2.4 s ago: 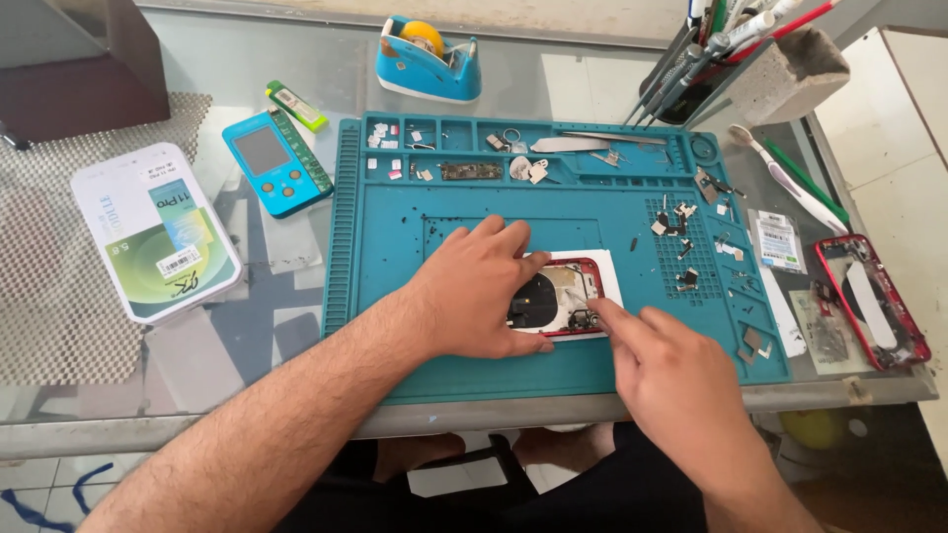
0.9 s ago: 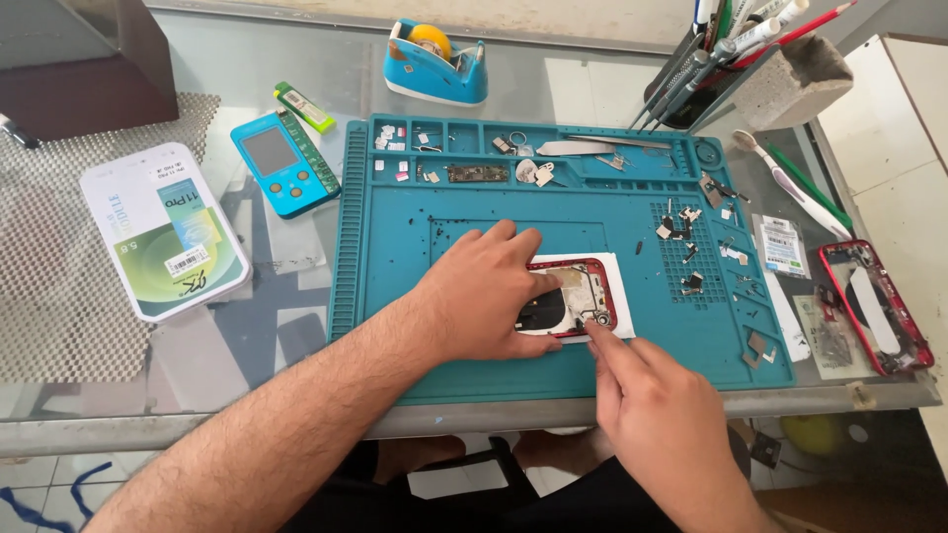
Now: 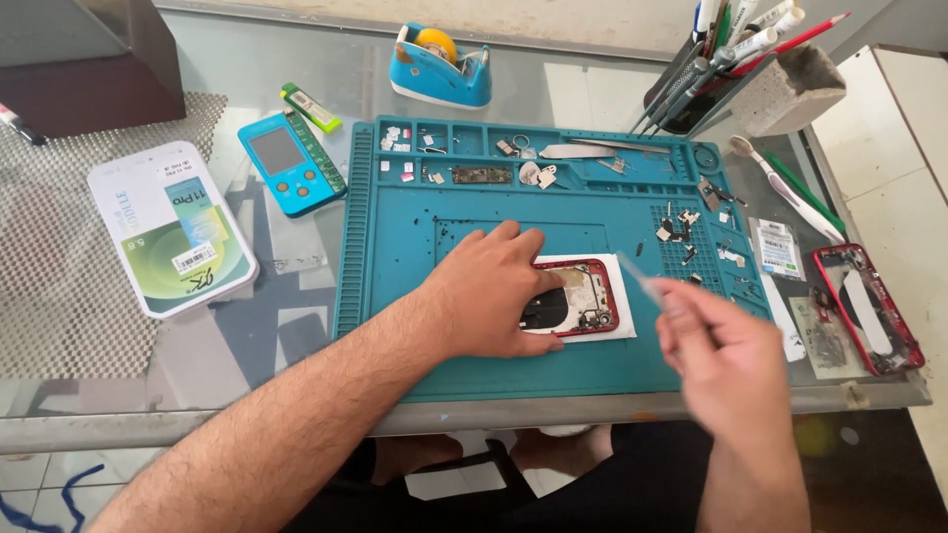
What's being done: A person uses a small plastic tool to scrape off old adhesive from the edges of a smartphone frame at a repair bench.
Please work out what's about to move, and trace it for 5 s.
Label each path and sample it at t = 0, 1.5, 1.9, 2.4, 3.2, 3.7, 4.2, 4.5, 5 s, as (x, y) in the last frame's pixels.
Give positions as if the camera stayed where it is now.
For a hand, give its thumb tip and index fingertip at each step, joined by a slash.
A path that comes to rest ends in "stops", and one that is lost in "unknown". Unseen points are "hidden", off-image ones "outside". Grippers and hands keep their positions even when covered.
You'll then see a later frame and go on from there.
slim metal scraper blade: (646, 284) (724, 303) (713, 299) (663, 295) (589, 301) (583, 301) (582, 304) stops
right hand: (668, 309)/(645, 287) (727, 312)/(717, 299) (722, 299)/(710, 296) (647, 300)/(634, 269) (629, 322)/(600, 304) (613, 323)/(589, 299) (607, 321)/(584, 307) (600, 326)/(580, 312) (607, 335)/(583, 309)

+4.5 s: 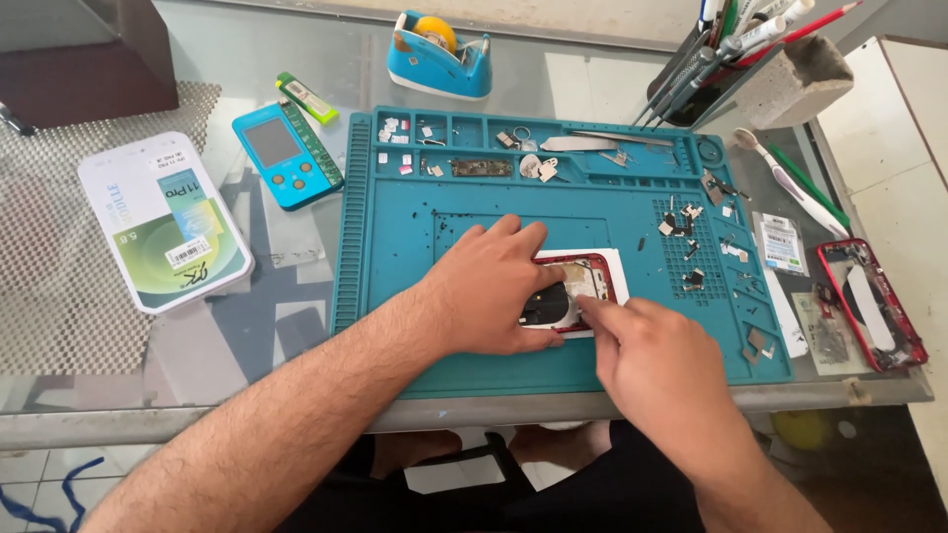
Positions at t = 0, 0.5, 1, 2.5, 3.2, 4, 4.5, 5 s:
slim metal scraper blade: (576, 303) (576, 302) (576, 301) (573, 296) (574, 307) (643, 164) hidden hidden
flat silver pry tool: (578, 144) (578, 144) (578, 144) (578, 144) (578, 144) (578, 144) (570, 141) (578, 124)
left hand: (559, 344)/(562, 272) (561, 343)/(565, 269) (560, 345)/(563, 269) (558, 344)/(560, 272) (560, 343)/(560, 270) (555, 358)/(549, 240) (545, 349)/(531, 256) (542, 347)/(533, 255)
right hand: (599, 321)/(579, 307) (606, 330)/(582, 303) (607, 329)/(581, 303) (596, 313)/(576, 297) (602, 327)/(580, 311) (667, 166)/(655, 160) (601, 145)/(576, 136) (598, 134)/(584, 131)

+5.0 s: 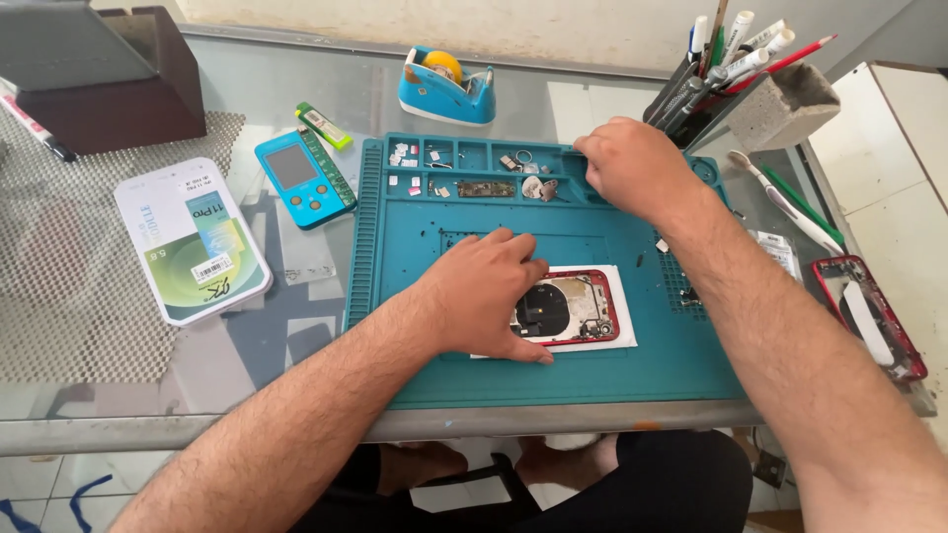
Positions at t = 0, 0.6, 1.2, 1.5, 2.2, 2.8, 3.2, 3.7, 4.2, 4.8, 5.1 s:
flat silver pry tool: (579, 150) (628, 303) (610, 346) (601, 349) (600, 351) (603, 345) (603, 345) (595, 347) stops
left hand: (547, 359)/(538, 272) (547, 353)/(539, 274) (548, 352)/(541, 273) (548, 357)/(540, 275) (551, 358)/(538, 277) (550, 359)/(564, 292) stops
right hand: (598, 158)/(585, 156) (607, 304)/(595, 289) (594, 328)/(581, 330) (598, 339)/(582, 332) (602, 340)/(579, 330) (596, 331)/(581, 324) (599, 333)/(582, 321) (601, 336)/(574, 324) (595, 330)/(574, 318) stops

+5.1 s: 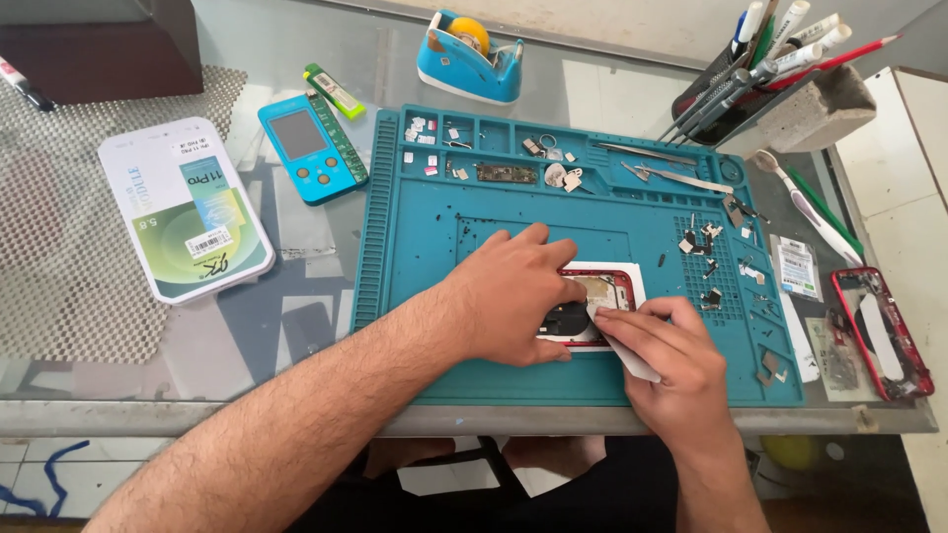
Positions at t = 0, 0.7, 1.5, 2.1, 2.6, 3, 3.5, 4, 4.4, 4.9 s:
flat silver pry tool: (625, 349) (630, 355) (630, 345) (634, 354) (633, 346) (635, 344) (646, 357) (631, 364) stops

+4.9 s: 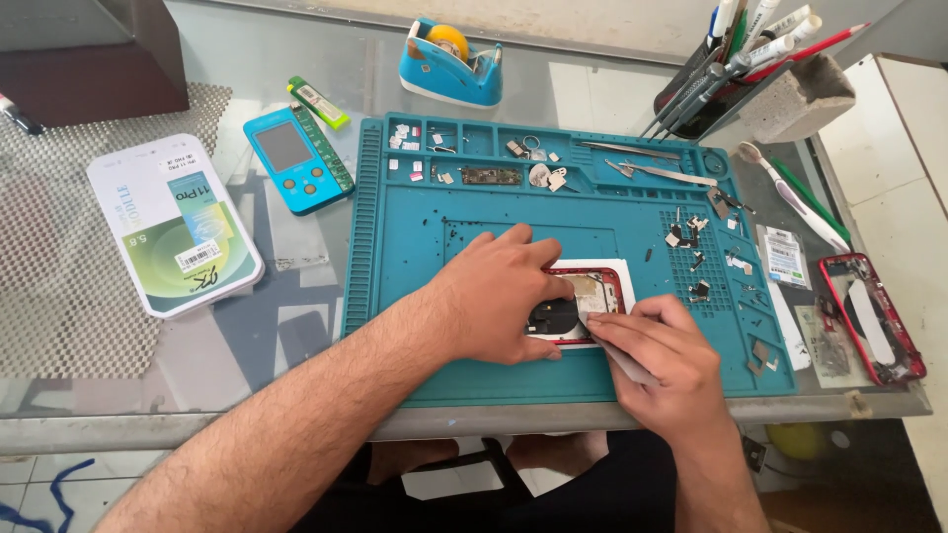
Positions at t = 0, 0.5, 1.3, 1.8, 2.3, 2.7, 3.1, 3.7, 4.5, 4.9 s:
flat silver pry tool: (622, 357) (625, 353) (627, 353) (626, 345) (617, 344) stops
left hand: (558, 357)/(569, 291) (558, 359)/(569, 291) (558, 358)/(569, 293) (557, 356)/(562, 295) (556, 355)/(561, 294) (557, 360)/(568, 294) (559, 358)/(569, 293) (557, 361)/(552, 297) (557, 360)/(548, 301) (556, 361)/(557, 295)
right hand: (602, 338)/(590, 327) (623, 342)/(592, 321) (618, 341)/(593, 322) (612, 320)/(593, 319) (609, 321)/(585, 311) (616, 339)/(587, 310) (607, 333)/(586, 306) (614, 328)/(585, 302) (628, 350)/(586, 306) (624, 338)/(585, 298)

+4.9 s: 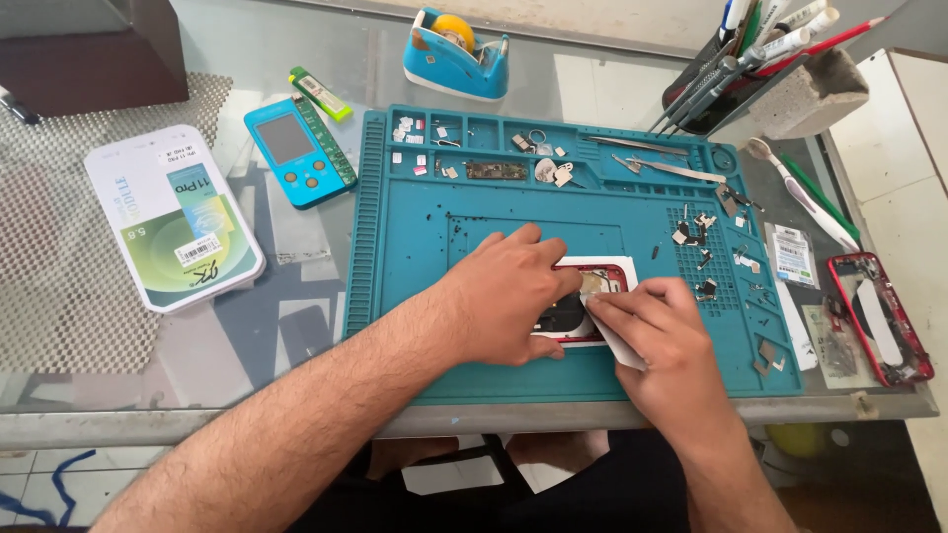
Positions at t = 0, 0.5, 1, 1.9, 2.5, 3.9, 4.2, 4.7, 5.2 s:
flat silver pry tool: (616, 341) (623, 343) (689, 325) (652, 282) (648, 280) (617, 264) stops
left hand: (560, 359)/(562, 292) (559, 360)/(565, 292) (555, 355)/(568, 272) (563, 351)/(553, 267) (565, 350)/(555, 265) (575, 348)/(547, 260) stops
right hand: (629, 337)/(591, 296) (635, 341)/(598, 300) (648, 304)/(649, 300) (626, 287)/(620, 273) (616, 283)/(615, 269) (601, 261)/(599, 261) stops

